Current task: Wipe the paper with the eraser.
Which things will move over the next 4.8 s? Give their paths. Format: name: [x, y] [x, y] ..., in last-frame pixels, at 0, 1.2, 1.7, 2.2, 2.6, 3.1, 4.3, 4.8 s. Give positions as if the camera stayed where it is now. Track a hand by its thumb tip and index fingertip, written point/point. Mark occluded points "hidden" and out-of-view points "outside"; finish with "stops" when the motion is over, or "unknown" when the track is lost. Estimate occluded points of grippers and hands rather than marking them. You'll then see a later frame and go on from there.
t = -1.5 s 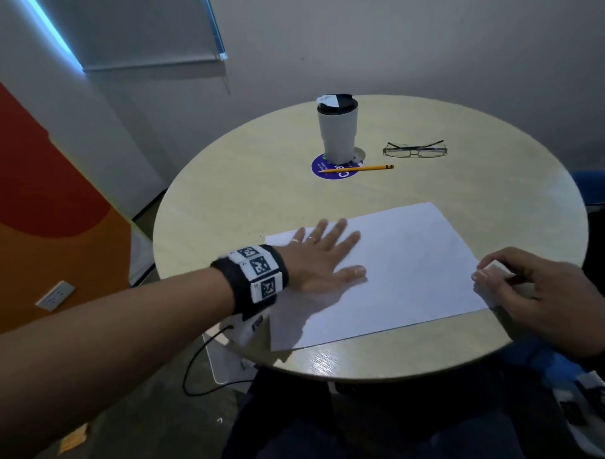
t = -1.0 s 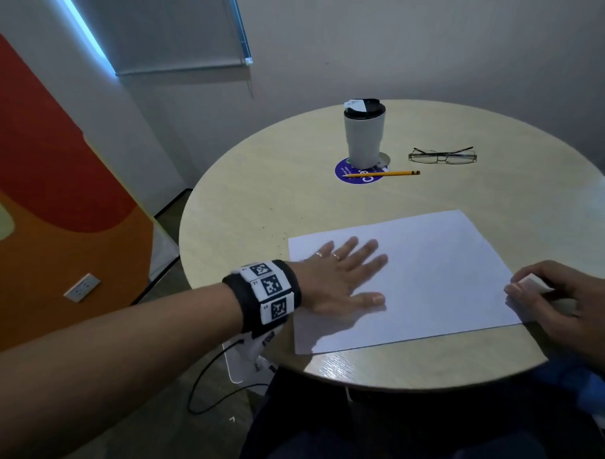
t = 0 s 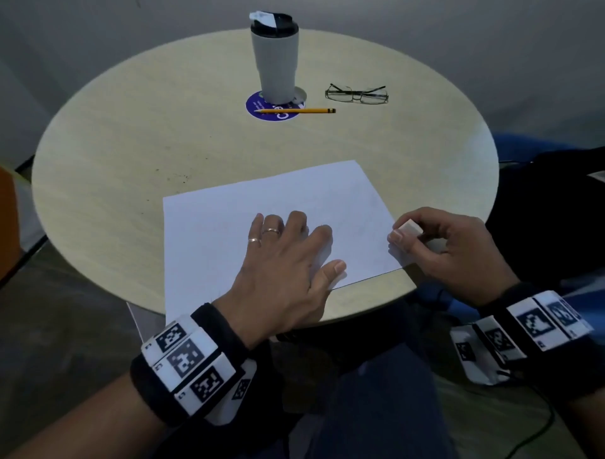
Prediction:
white eraser: [409, 230] [393, 250] [390, 258] [352, 261] [364, 244] [364, 246] [410, 252] [377, 253]
left hand: [337, 263]/[325, 246] [327, 260]/[316, 210] stops
right hand: [395, 236]/[397, 239] [381, 258]/[384, 256] [379, 265]/[385, 272] [345, 264]/[350, 270] [355, 251]/[361, 262] [352, 252]/[359, 261] [395, 261]/[400, 264] [366, 261]/[371, 267]

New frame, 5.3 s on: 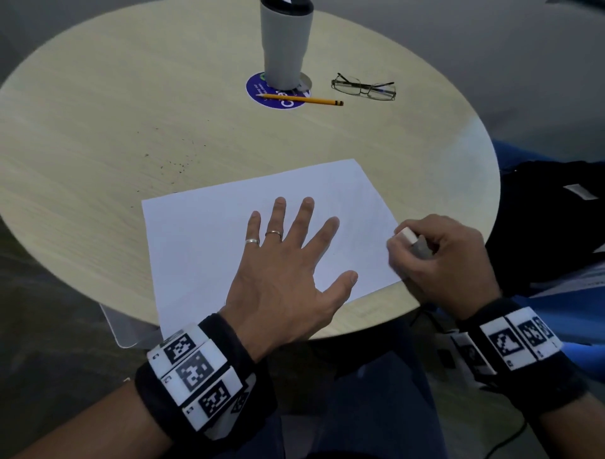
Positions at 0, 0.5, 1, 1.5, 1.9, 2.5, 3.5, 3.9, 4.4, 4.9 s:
white eraser: [407, 237] [404, 241] [392, 250] [426, 249] [433, 243] [416, 229] [434, 221] [418, 235] [424, 226] [408, 249]
right hand: [394, 245]/[399, 251] [393, 249]/[400, 261] [379, 256]/[383, 264] [412, 254]/[417, 259] [421, 250]/[425, 252] [404, 235]/[407, 242] [418, 227]/[422, 231] [406, 242]/[409, 247] [415, 230]/[419, 242] [397, 251]/[400, 257]

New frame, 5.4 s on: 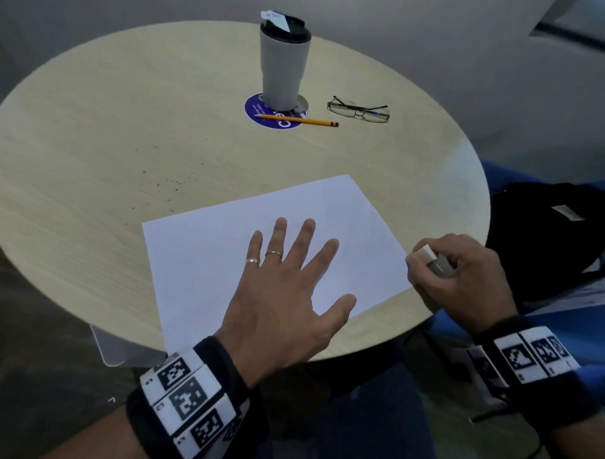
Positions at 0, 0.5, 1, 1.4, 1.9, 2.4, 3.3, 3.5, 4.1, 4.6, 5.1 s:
white eraser: [426, 255] [419, 267] [419, 241] [421, 237] [441, 237] [430, 239] [404, 254] [403, 255] [404, 257] [408, 258] [418, 258]
white sheet of paper: [269, 266] [269, 266] [269, 266] [296, 252] [311, 214] [350, 199] [355, 194] [363, 188] [369, 189] stops
left hand: [350, 296]/[334, 236] [352, 294]/[336, 235] [356, 288]/[341, 235] [429, 293]/[380, 227] [430, 337]/[407, 261] [372, 330]/[352, 256] [366, 326]/[355, 258] [328, 277]/[270, 217] [348, 254]/[331, 199] [356, 242]/[344, 193] [343, 217]/[324, 171]
right hand: [413, 262]/[418, 272] [403, 273]/[409, 276] [410, 240]/[406, 242] [421, 229]/[417, 240] [427, 233]/[424, 237] [424, 237]/[420, 235] [394, 252]/[397, 251] [395, 253]/[396, 253] [393, 257]/[396, 253] [395, 258]/[397, 256] [408, 255]/[408, 260]

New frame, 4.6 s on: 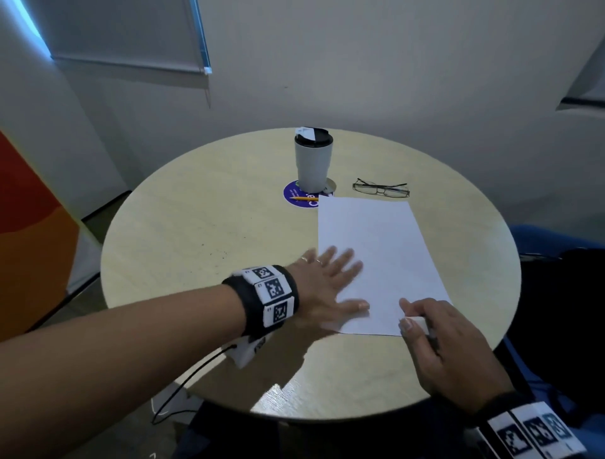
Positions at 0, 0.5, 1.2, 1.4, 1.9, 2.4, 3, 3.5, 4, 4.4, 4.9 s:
white eraser: [417, 326] [423, 326] [412, 319] [398, 324] [377, 363] [362, 370] [392, 364] [369, 378] [374, 356] [367, 361] [395, 342]
white sheet of paper: [378, 259] [378, 259] [355, 284] [338, 292] [333, 292] [334, 291] [334, 291] [334, 291] [334, 291] [338, 292] [323, 295]
left hand: [365, 307]/[359, 262] [355, 284]/[343, 243] [338, 361]/[333, 309] [333, 386]/[328, 324] [339, 386]/[334, 345] [353, 387]/[331, 302] [353, 391]/[331, 300] [353, 392]/[331, 301] [346, 391]/[335, 320] [357, 422]/[342, 321] [363, 409]/[344, 338]
right hand: [406, 326]/[406, 324] [413, 323]/[414, 328] [398, 321]/[403, 322] [385, 329]/[387, 331] [365, 366]/[369, 360] [350, 377]/[355, 367] [376, 360]/[385, 362] [355, 379]/[361, 383] [361, 361]/[363, 359] [355, 369]/[357, 362] [384, 344]/[387, 337]

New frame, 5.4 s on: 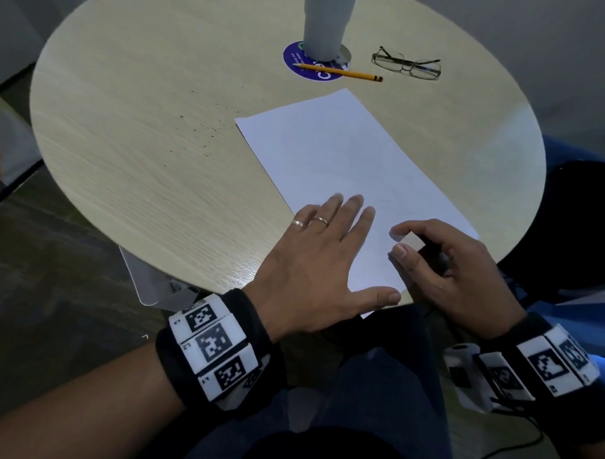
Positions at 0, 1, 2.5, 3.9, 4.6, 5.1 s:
white eraser: [410, 243] [393, 254] [398, 240] [421, 235] [403, 248] [414, 241]
white sheet of paper: [348, 189] [331, 196] [327, 188] stops
left hand: [393, 288]/[367, 209] [391, 287]/[360, 204] [385, 281]/[355, 190] stops
right hand: [401, 248]/[396, 234] [379, 261]/[385, 259] [384, 247]/[389, 247] [409, 240]/[414, 244] [386, 253]/[391, 256] [396, 247]/[402, 254]

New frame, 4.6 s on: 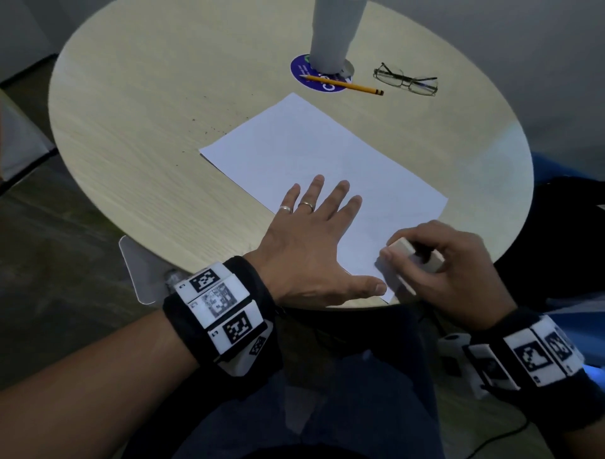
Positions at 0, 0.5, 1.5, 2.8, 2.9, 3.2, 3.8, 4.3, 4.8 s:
white eraser: [401, 249] [411, 243] [425, 238] [393, 238] [382, 243] [376, 244] [380, 241] [409, 226] [385, 251]
right hand: [385, 254]/[389, 257] [394, 249]/[400, 255] [407, 244]/[415, 248] [379, 242]/[386, 247] [369, 251]/[377, 256] [364, 250]/[374, 255] [366, 246]/[374, 251] [398, 229]/[405, 241] [374, 254]/[380, 258]

